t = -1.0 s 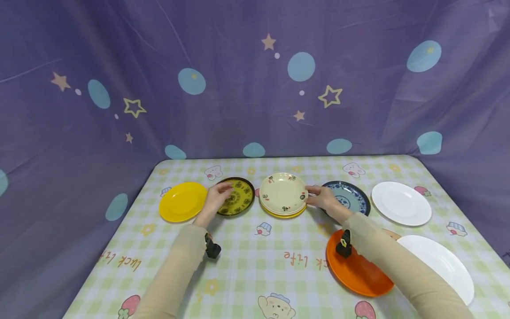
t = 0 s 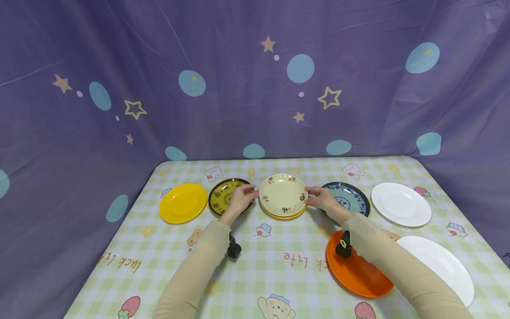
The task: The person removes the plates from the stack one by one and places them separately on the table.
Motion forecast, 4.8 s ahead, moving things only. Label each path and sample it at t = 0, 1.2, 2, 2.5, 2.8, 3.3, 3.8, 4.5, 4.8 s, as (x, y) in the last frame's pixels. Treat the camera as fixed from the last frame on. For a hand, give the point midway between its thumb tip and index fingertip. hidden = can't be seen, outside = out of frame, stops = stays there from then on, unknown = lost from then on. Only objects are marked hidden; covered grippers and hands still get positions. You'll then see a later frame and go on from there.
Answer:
cream floral plate: (283, 192) (282, 193) (281, 194) (280, 196) (279, 197) (271, 198) (256, 202) (230, 211) (219, 220)
left hand: (251, 189) (257, 194) (255, 192) (253, 192) (251, 192) (244, 194) (228, 197) (200, 206) (189, 214)

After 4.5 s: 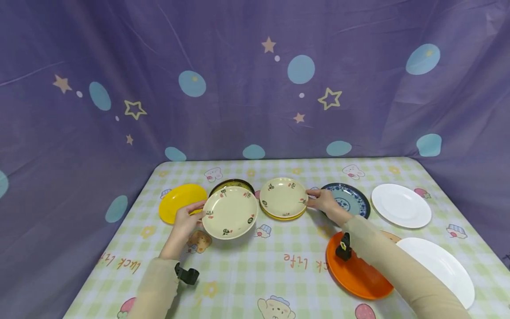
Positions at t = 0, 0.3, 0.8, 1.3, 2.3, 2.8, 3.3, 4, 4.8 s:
cream floral plate: (230, 212) (219, 221) (201, 232) (185, 243) (170, 256) (169, 259) stops
left hand: (200, 206) (189, 214) (170, 225) (155, 235) (141, 247) (140, 250) (140, 250) (152, 229) (204, 215)

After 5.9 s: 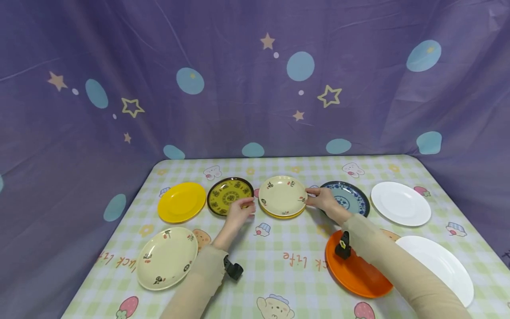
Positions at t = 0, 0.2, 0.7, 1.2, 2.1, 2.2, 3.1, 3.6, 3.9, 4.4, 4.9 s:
cream floral plate: (283, 195) (283, 195) (283, 195) (283, 195) (283, 194) (283, 194) (283, 194) (282, 195) (279, 197) (273, 201) (268, 209)
left hand: (248, 203) (251, 202) (254, 200) (255, 198) (257, 195) (256, 195) (256, 194) (254, 194) (251, 195) (245, 199) (240, 205)

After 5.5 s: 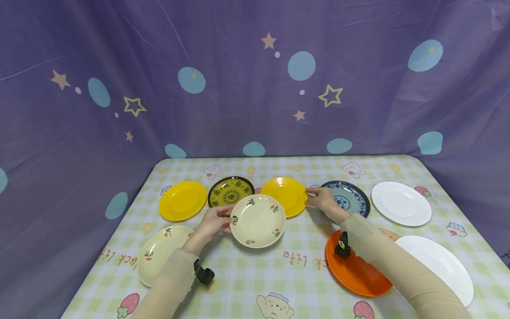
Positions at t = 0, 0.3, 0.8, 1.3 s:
cream floral plate: (257, 221) (251, 229) (242, 239) (237, 246)
left hand: (229, 213) (222, 220) (215, 226) (212, 230)

